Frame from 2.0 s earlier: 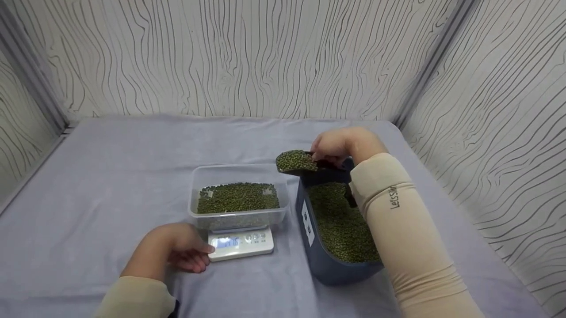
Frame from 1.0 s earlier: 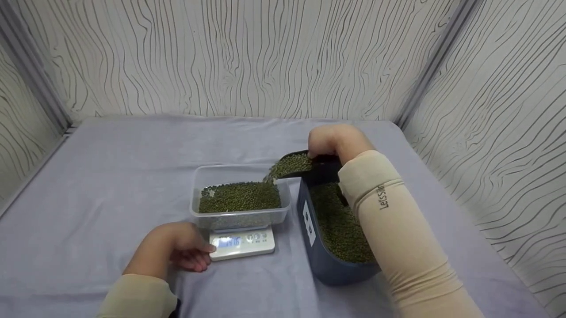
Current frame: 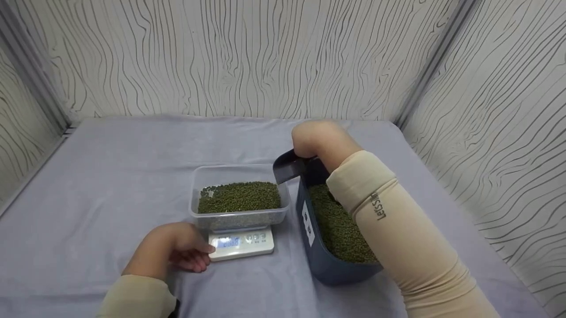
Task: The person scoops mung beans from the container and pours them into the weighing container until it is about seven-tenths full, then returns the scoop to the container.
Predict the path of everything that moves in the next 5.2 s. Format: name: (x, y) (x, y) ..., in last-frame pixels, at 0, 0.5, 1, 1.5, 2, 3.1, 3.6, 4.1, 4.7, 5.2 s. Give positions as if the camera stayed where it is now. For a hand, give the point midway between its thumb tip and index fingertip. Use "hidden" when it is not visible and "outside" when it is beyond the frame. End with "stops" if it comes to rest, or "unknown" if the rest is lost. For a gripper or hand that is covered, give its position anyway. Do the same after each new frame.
black plastic scoop: (291, 166) (289, 167) (297, 162) (325, 170) (341, 175) hidden (323, 197) (325, 205) (328, 214) (331, 220)
right hand: (311, 158) (314, 164) (323, 162) (352, 163) (364, 163) (335, 188) (333, 195) (334, 203) (340, 210) (344, 211)

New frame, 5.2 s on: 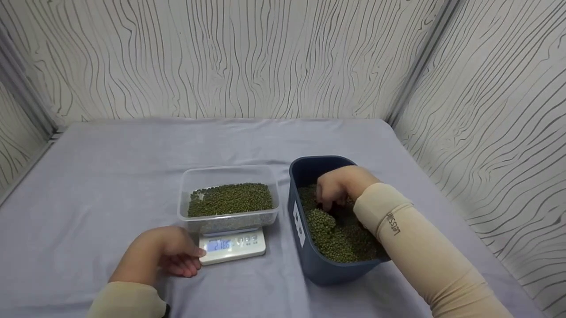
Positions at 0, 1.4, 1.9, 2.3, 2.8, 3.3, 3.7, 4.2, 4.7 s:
black plastic scoop: (323, 219) (324, 193) (326, 184) (332, 174) (337, 169) (337, 167) (321, 165) (292, 162) (269, 164)
right hand: (336, 210) (346, 190) (349, 179) (357, 176) (362, 174) (360, 175) (345, 170) (316, 165) (293, 165)

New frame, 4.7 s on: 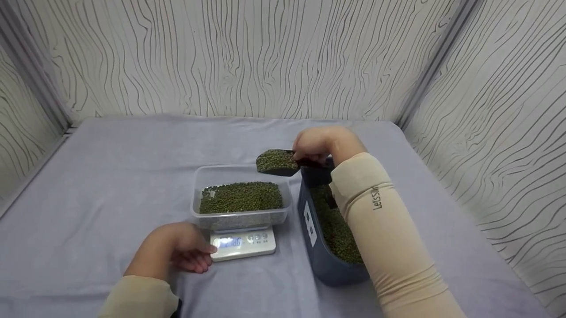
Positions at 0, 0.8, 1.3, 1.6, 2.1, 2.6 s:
black plastic scoop: (281, 163) (267, 171) (261, 166) (259, 167) (264, 168) (272, 167)
right hand: (305, 164) (289, 167) (277, 161) (275, 160) (283, 164) (295, 167)

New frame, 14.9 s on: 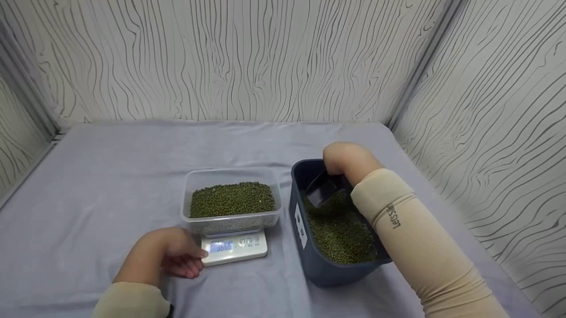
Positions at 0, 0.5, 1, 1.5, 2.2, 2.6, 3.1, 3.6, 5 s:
black plastic scoop: (325, 190) (322, 204) (320, 216) (324, 225) (328, 237) (329, 239) (330, 229) (331, 211) (335, 174)
right hand: (341, 176) (330, 189) (326, 209) (329, 225) (333, 234) (334, 232) (342, 219) (347, 201) (358, 175)

